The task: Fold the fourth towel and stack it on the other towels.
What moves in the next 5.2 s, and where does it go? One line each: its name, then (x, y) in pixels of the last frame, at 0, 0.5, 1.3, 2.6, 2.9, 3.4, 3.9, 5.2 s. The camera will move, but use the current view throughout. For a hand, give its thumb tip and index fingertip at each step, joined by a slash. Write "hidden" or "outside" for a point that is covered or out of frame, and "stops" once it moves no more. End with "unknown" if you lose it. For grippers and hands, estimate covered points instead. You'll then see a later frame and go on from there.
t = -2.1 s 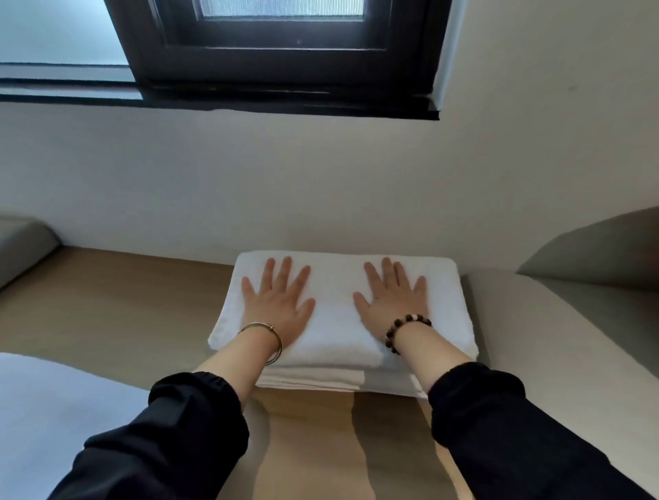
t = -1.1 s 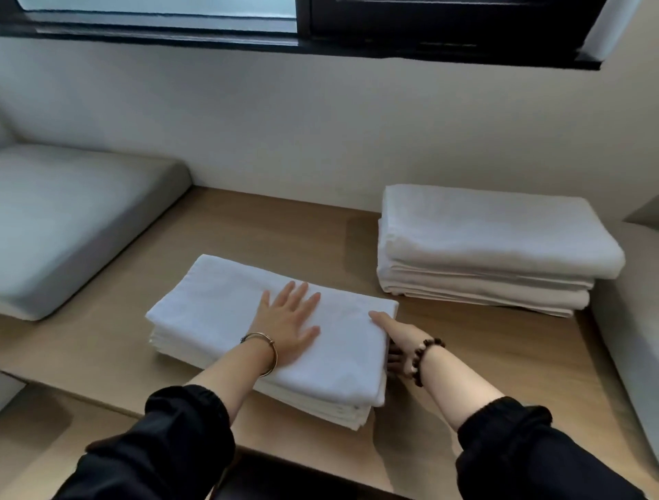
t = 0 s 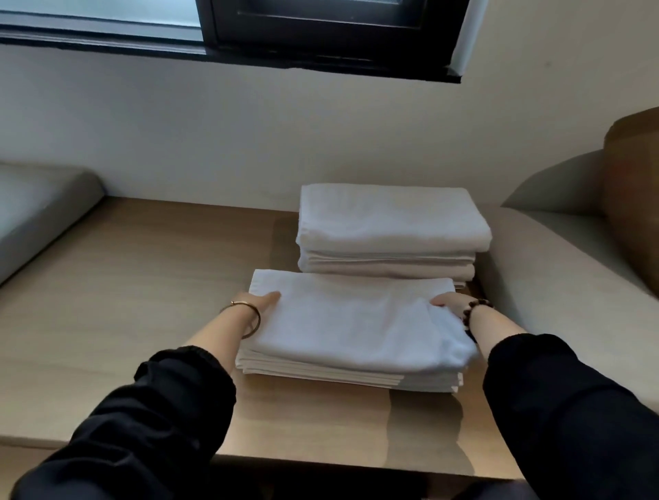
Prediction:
bundle of folded white towels: (356, 328) (384, 301) (425, 104) (401, 168) (405, 183) (401, 191) (408, 194) (419, 208)
thick stack of folded white towels: (391, 232) (391, 232) (391, 232) (391, 232) (391, 232) (391, 232) (392, 257) (389, 283)
left hand: (279, 293)/(254, 305) (296, 257)/(296, 277) (318, 136)/(309, 119) (319, 184)/(316, 176) (324, 187)/(311, 176) (323, 197)/(301, 202) (328, 205)/(327, 217) (328, 251)/(325, 246)
right hand: (431, 304)/(433, 317) (462, 263)/(462, 276) (516, 131)/(523, 111) (490, 174)/(484, 170) (489, 194)/(486, 194) (488, 199)/(494, 209) (405, 206)/(405, 191) (340, 231)/(357, 208)

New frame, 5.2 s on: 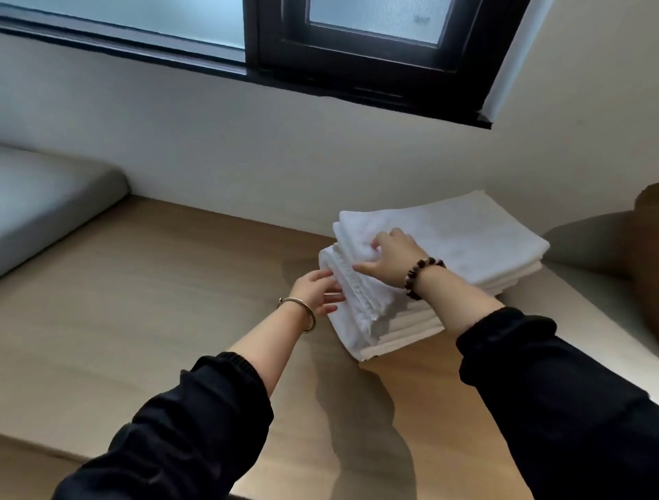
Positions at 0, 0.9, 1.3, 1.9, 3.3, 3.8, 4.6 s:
left hand: (338, 281)/(336, 274) (338, 258)/(335, 257) (350, 245)/(340, 255) (359, 244)/(357, 249) (349, 237)/(338, 240) (347, 225)/(329, 232) (350, 221)/(334, 236)
right hand: (353, 262)/(373, 241) (380, 259)/(388, 257) (375, 265)/(378, 247) (401, 248)/(406, 252) (379, 317)/(383, 275) (380, 313)/(371, 288) (377, 300)/(374, 281)

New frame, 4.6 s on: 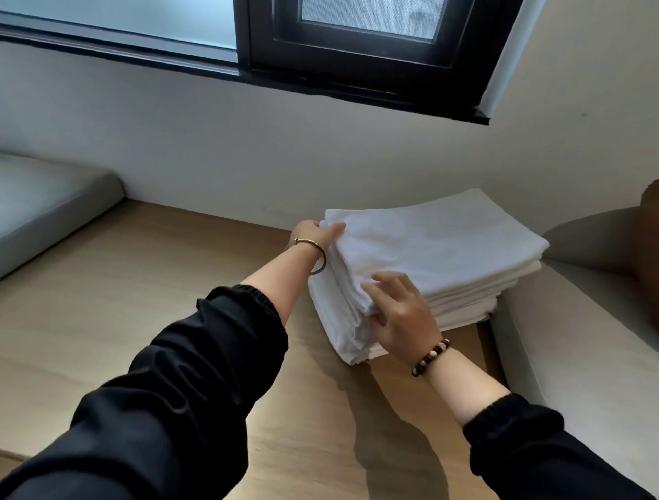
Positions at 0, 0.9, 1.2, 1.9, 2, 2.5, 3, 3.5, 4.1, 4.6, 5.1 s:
left hand: (343, 222)/(328, 237) (335, 226)/(329, 235) (330, 233)/(322, 245) (341, 318)/(341, 319) (344, 320)/(344, 325) (342, 309)/(340, 313) (334, 293)/(335, 298) (331, 274)/(325, 273) (338, 272)/(330, 280) (330, 274)/(328, 274) (313, 225)/(313, 209)
right hand: (370, 303)/(367, 284) (358, 325)/(360, 286) (362, 309)/(359, 294) (367, 325)/(364, 287) (363, 344)/(365, 288) (368, 332)/(366, 289) (364, 355)/(348, 335) (368, 366)/(357, 338) (380, 337)/(377, 347) (377, 258)/(375, 252) (371, 232)/(366, 218)

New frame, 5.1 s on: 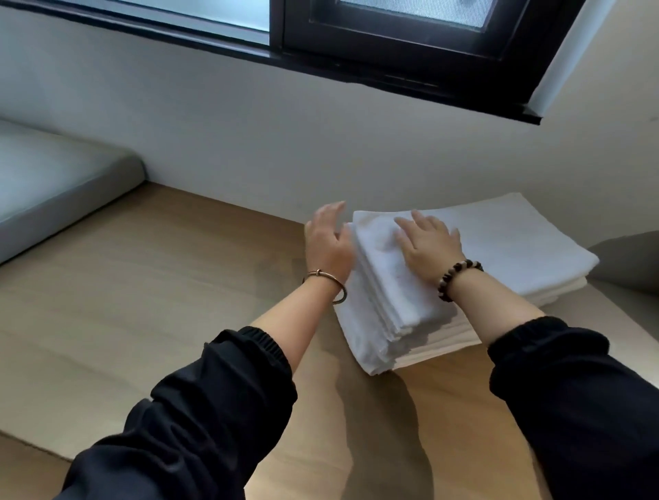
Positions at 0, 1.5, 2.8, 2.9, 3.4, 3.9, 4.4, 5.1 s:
left hand: (340, 222)/(341, 204) (358, 323)/(348, 317) (351, 359)/(359, 346) (343, 349)/(356, 341) (336, 249)/(341, 256) (336, 253)/(340, 259) (345, 311)/(345, 308) (348, 303)/(346, 308)
right hand: (402, 234)/(397, 218) (397, 351)/(394, 355) (369, 341)/(381, 365) (373, 343)/(383, 372) (378, 347)/(374, 361) (378, 350)/(378, 366) (348, 367)/(376, 368) (370, 365)/(375, 372)

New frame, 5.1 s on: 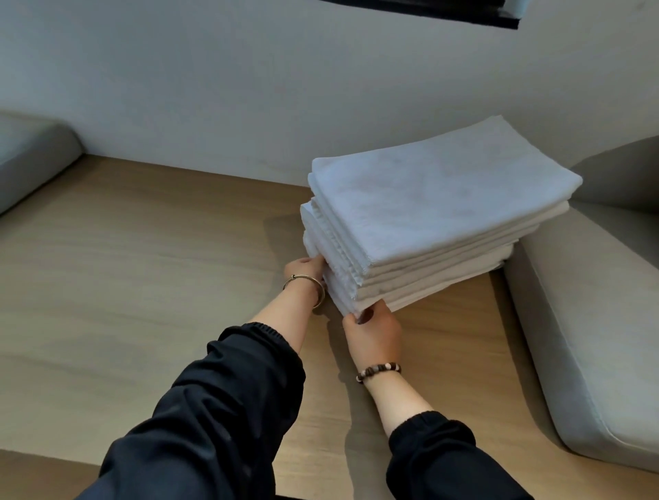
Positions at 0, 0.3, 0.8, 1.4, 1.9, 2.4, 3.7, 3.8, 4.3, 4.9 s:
left hand: (327, 258)/(325, 263) (334, 266)/(327, 269) (340, 285)/(335, 286) (334, 273)/(329, 280) (340, 301)/(340, 302) (337, 293)/(337, 297) (341, 285)/(343, 296) (340, 286)/(341, 295) (341, 284)/(336, 292) (323, 296)/(332, 292)
right hand: (356, 317)/(361, 322) (351, 312)/(358, 321) (342, 303)/(347, 312) (352, 313)/(359, 331) (352, 312)/(357, 330) (366, 322)/(365, 329) (365, 323)/(360, 314) (362, 324)/(360, 314) (355, 313)/(355, 322) (357, 336)/(345, 341)

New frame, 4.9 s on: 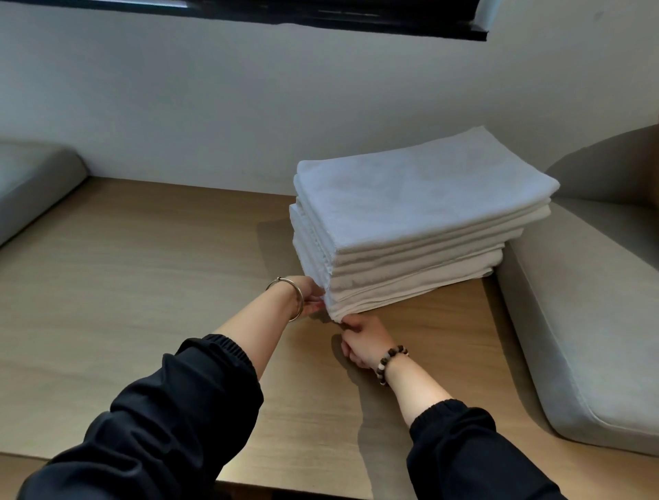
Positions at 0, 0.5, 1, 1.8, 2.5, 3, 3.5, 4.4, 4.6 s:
bundle of folded white towels: (419, 196) (419, 196) (418, 198) (416, 198) (398, 204) (394, 204) (371, 196) stops
thick stack of folded white towels: (395, 273) (394, 276) (394, 276) (394, 272) (382, 281) (378, 283) (357, 276) (352, 273) (351, 273)
left hand: (318, 299)/(327, 295) (321, 290)/(324, 301) (338, 293)/(335, 308) (332, 292)/(337, 295) (314, 311)/(325, 308) (366, 301)/(366, 304) (343, 297)/(349, 299) (420, 294)/(446, 275) (420, 291)/(442, 273)
right hand: (352, 335)/(340, 340) (357, 322)/(353, 322) (389, 294)/(386, 304) (382, 300)/(381, 306) (437, 303)/(429, 307) (481, 291)/(472, 297) (459, 307)/(463, 307) (463, 297)/(453, 291) (459, 303)/(449, 293)

